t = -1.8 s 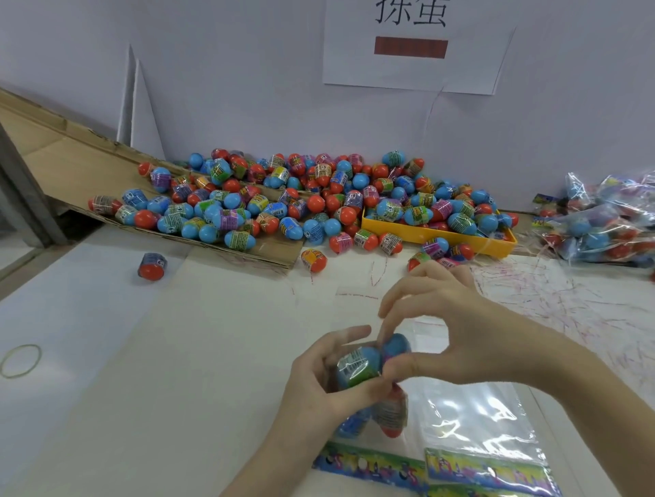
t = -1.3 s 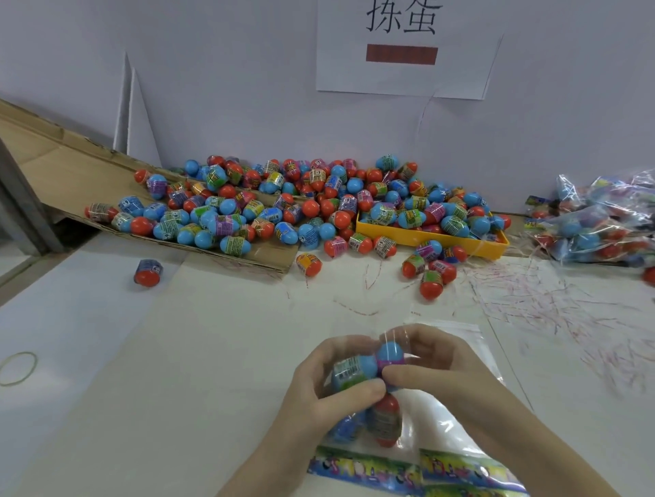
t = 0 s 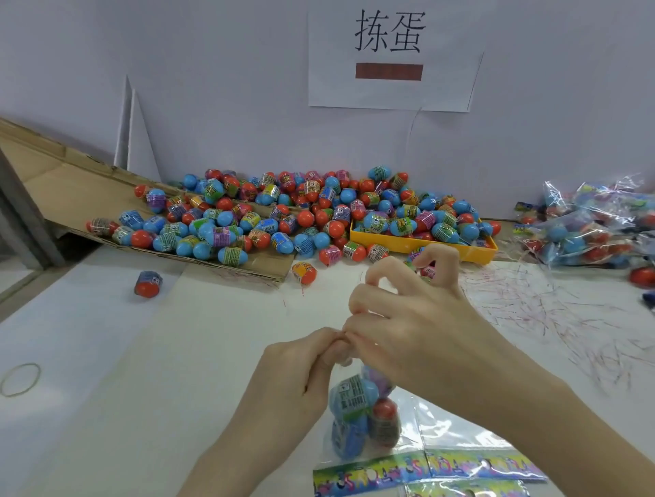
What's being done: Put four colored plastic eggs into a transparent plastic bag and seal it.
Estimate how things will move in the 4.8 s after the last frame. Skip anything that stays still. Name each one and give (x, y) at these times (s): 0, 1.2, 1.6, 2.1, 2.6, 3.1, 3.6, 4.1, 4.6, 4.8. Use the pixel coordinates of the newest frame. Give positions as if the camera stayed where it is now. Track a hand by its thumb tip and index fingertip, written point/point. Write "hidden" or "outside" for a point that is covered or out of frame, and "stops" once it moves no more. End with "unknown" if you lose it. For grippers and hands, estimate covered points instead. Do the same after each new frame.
clear bag with three blue eggs and one red egg: (365, 412) (362, 404) (357, 397) (358, 393) (362, 392) (364, 391) (379, 396) (381, 399) (377, 405) (374, 406)
left hand: (352, 339)/(363, 360) (305, 331)/(336, 337) (297, 327)/(328, 332) (299, 322)/(329, 328) (306, 321)/(336, 327) (307, 320)/(336, 325) (330, 322)/(355, 330) (350, 350)/(350, 329) (339, 359)/(346, 353) (336, 360)/(343, 354)
right hand: (353, 313)/(370, 334) (540, 264)/(526, 245) (567, 261)/(547, 260) (561, 192)/(498, 228) (498, 275)/(491, 271) (509, 256)/(513, 215) (405, 336)/(383, 295) (411, 330)/(380, 330) (409, 348)/(386, 337) (405, 351)/(394, 346)

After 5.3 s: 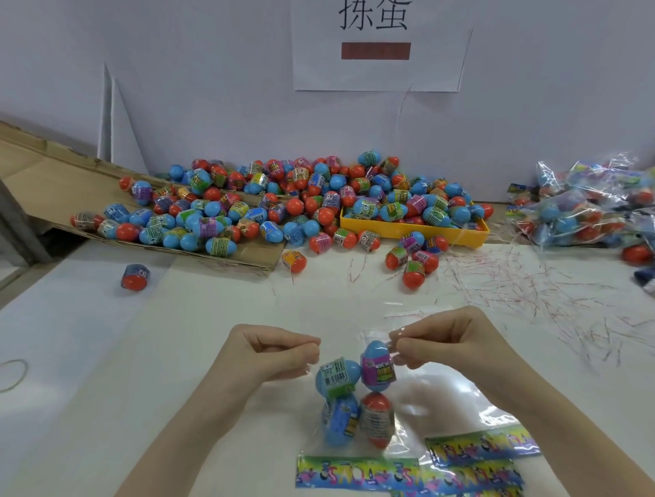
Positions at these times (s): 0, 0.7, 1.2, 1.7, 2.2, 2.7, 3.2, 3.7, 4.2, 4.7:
clear bag with three blue eggs and one red egg: (358, 397) (347, 408) (341, 414) (342, 416) (341, 418) (331, 426) (334, 412) (438, 380) (590, 186) (590, 186)
left hand: (315, 357)/(324, 343) (301, 370)/(309, 357) (294, 368)/(305, 364) (318, 373)/(311, 361) (315, 388)/(313, 361) (310, 394)/(309, 364) (359, 377)/(343, 340) (352, 353)/(373, 348) (408, 404)/(396, 402) (413, 404)/(399, 403)
right hand: (395, 350)/(389, 343) (401, 355)/(389, 358) (397, 355)/(382, 358) (400, 353)/(385, 364) (401, 356)/(386, 366) (393, 349)/(379, 318) (342, 394)/(338, 357) (441, 318)/(422, 311) (419, 365)/(409, 329) (430, 355)/(425, 343)

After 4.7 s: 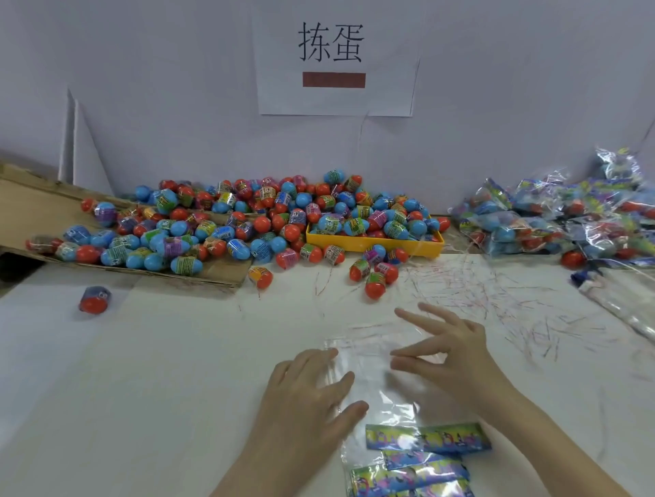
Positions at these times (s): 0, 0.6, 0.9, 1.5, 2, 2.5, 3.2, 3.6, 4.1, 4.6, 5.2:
clear plastic bag with colorful header: (411, 384) (377, 351) (369, 358) (354, 354) (341, 348) (342, 335) (308, 323) (320, 350) (306, 318) (312, 311) (320, 335)
red egg with green label: (375, 286) (375, 286) (375, 286) (375, 286) (375, 286) (375, 286) (375, 286) (376, 284) (390, 228) (351, 272) (329, 297)
left hand: (369, 407)/(360, 409) (358, 324)/(376, 324) (368, 328)/(369, 329) (349, 317)/(362, 328) (336, 321)/(349, 311) (350, 323)/(344, 315) (312, 309)/(325, 308) (284, 296)/(304, 294) (325, 305)/(322, 285) (364, 325)/(334, 273) (366, 330)/(356, 274)
right hand: (385, 360)/(382, 349) (389, 317)/(416, 237) (415, 291)/(396, 284) (445, 288)/(440, 259) (464, 246)/(452, 247) (370, 352)/(348, 320) (297, 362)/(302, 336) (360, 289)/(367, 269) (406, 236)/(384, 210) (348, 266)/(328, 256) (327, 304)/(321, 273)

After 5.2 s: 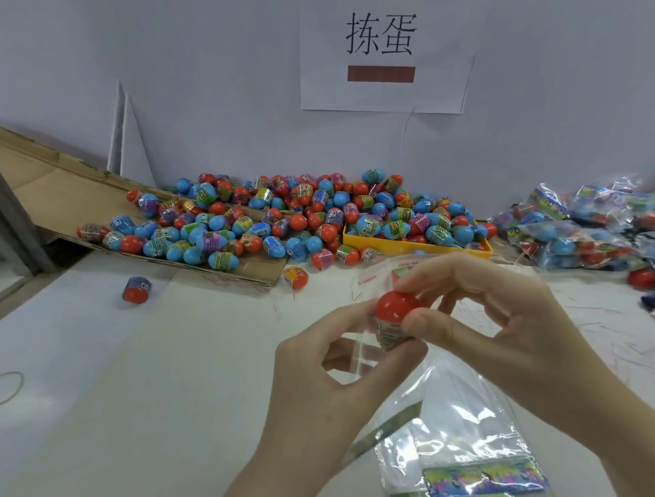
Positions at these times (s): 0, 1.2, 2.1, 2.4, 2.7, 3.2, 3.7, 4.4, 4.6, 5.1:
clear plastic bag with colorful header: (381, 359) (370, 381) (372, 378) (373, 380) (374, 381) (373, 390) (378, 393) (380, 389) (378, 388) (376, 370)
red egg with green label: (397, 319) (344, 388) (353, 395) (355, 393) (354, 391) (353, 406) (358, 405) (355, 388) (353, 388) (350, 388)
red egg with pink label: hidden (424, 282) (393, 295) (386, 299) (384, 329) (387, 375) (394, 375) (396, 379) stops
left hand: (438, 360)/(422, 292) (361, 361)/(355, 328) (379, 364)/(366, 332) (369, 362)/(369, 330) (360, 354)/(369, 329) (353, 345)/(370, 332) (390, 424)/(377, 337) (398, 419)/(381, 355) (398, 414)/(383, 364) (397, 418)/(381, 358)
right hand: (396, 327)/(384, 288) (406, 282)/(420, 265) (370, 308)/(359, 278) (370, 306)/(367, 285) (375, 329)/(358, 307) (361, 421)/(355, 355) (373, 402)/(374, 366) (375, 366)/(374, 373) (375, 365)/(379, 374) (402, 238)/(392, 227)

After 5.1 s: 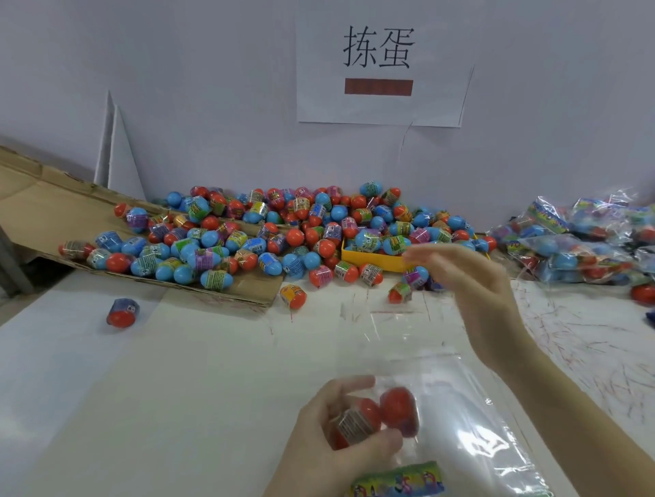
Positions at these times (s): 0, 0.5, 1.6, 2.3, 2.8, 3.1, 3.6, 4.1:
clear plastic bag with colorful header: (384, 405) (382, 409) (388, 425) (378, 413) (380, 420) (379, 423) (379, 430) (382, 437)
red egg with green label: (355, 423) (359, 430) (365, 443) (346, 440) (353, 453) (353, 457) (353, 465) (355, 474)
red egg with pink label: (399, 410) (402, 421) (408, 435) (401, 436) (397, 435) (398, 441) (396, 449) (399, 463)
red egg with green label: (399, 292) (402, 277) (377, 389) (356, 403) (354, 406) (354, 409) (352, 413) (360, 418)
blue egg with purple label: (414, 278) (414, 278) (414, 278) (415, 278) (399, 263) (386, 338) (393, 393) (397, 404)
left hand: (410, 462)/(388, 390) (416, 472)/(386, 384) (425, 462)/(402, 393) (405, 439)/(392, 391) (406, 445)/(390, 386) (406, 449)/(392, 383) (404, 448)/(397, 376) (410, 455)/(401, 387)
right hand: (410, 262)/(398, 249) (388, 282)/(400, 263) (366, 382)/(356, 360) (410, 269)/(426, 266) (395, 280)/(390, 242) (391, 353)/(356, 310) (400, 379)/(369, 372) (400, 356)/(396, 325)

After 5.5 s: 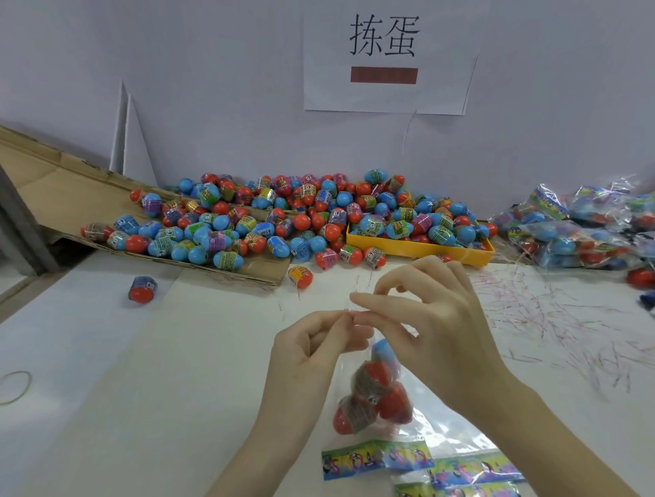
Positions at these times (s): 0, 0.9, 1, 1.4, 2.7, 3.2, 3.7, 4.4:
red egg with green label: (354, 414) (349, 419) (349, 420) (348, 426) (353, 424) (353, 422) (356, 416) (350, 414)
red egg with green label: (372, 380) (367, 381) (367, 383) (365, 388) (362, 380) (365, 381) (374, 382) (356, 363)
left hand: (349, 310)/(369, 316) (354, 327)/(377, 330) (354, 326)/(377, 332) (333, 327)/(348, 326) (330, 321)/(347, 320) (335, 320)/(351, 319) (346, 323)/(359, 319) (385, 371)/(376, 352)
right hand: (363, 300)/(355, 295) (371, 288)/(382, 310) (373, 288)/(384, 304) (436, 272)/(441, 280) (513, 240)/(502, 256) (515, 261)/(515, 265) (452, 292)/(473, 242) (390, 344)/(375, 326)

